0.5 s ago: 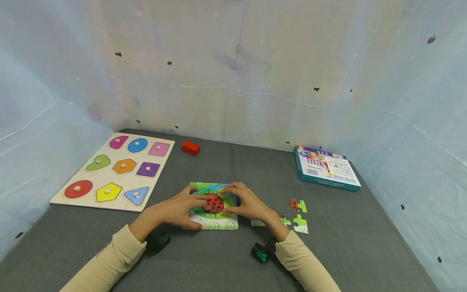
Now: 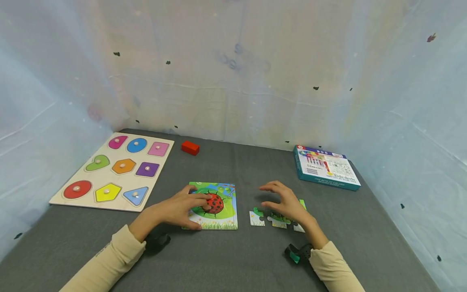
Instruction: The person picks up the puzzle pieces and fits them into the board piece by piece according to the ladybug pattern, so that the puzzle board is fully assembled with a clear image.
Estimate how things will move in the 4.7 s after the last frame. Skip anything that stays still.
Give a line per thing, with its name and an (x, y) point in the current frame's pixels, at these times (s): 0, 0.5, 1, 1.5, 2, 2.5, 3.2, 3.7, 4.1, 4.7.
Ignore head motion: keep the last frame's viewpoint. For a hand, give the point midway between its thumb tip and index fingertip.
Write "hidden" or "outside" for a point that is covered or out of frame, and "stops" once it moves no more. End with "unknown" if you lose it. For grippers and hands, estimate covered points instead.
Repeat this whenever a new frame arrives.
red and green puzzle piece: (302, 204) (302, 204) (302, 204) (298, 205) (298, 204) (279, 200) (238, 203) (226, 204) stops
right hand: (259, 198) (290, 198) (296, 202) (298, 205) (297, 205) (277, 201) (236, 204) (224, 207) stops

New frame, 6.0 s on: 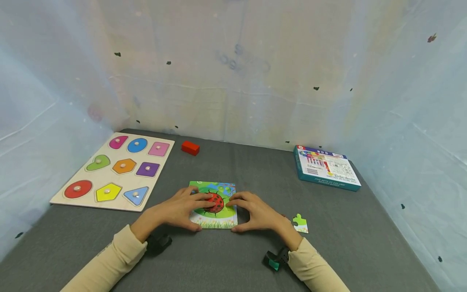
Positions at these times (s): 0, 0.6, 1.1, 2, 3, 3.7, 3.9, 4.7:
white and dark green corner puzzle piece: hidden hidden hidden (256, 217) (232, 208) (201, 213) (198, 213) (195, 215)
left hand: (205, 217) (197, 215) (194, 215) (195, 216) (194, 216) (194, 215) (195, 213) (196, 209)
right hand: (227, 219) (226, 216) (227, 216) (257, 218) (230, 210) (199, 214) (196, 214) (193, 215)

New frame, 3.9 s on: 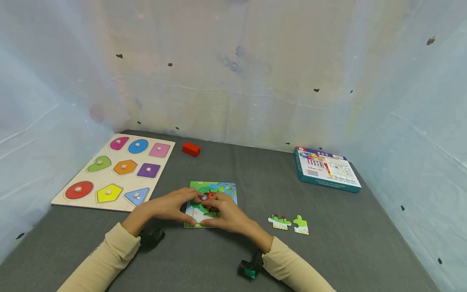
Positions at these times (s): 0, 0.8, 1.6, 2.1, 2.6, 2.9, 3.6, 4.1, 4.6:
right hand: (197, 215) (194, 216) (199, 220) (199, 220) (199, 220) (199, 221) (205, 218) (244, 210) (272, 220)

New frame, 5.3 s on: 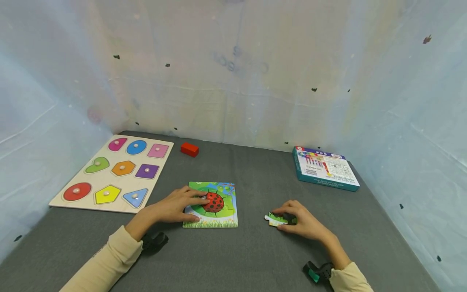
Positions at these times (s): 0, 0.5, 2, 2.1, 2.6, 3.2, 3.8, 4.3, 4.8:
wide grass and ladybug legs puzzle piece: (277, 220) (246, 212) (211, 217) stops
right hand: (273, 221) (242, 215) (208, 219) (208, 219) (208, 219) (212, 218) stops

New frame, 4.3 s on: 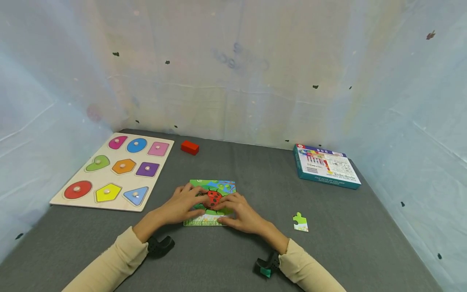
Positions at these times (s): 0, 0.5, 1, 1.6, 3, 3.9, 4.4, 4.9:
light green and white corner puzzle piece: (301, 222) (301, 222) (301, 222) (301, 222) (299, 220) (244, 208) (229, 213) (229, 213)
left hand: (204, 211) (204, 216) (206, 218) (206, 219) (207, 219) (207, 220) (208, 220) (211, 218)
right hand: (212, 217) (214, 220) (214, 215) (241, 202) (296, 221) (241, 208) (223, 214) (222, 215)

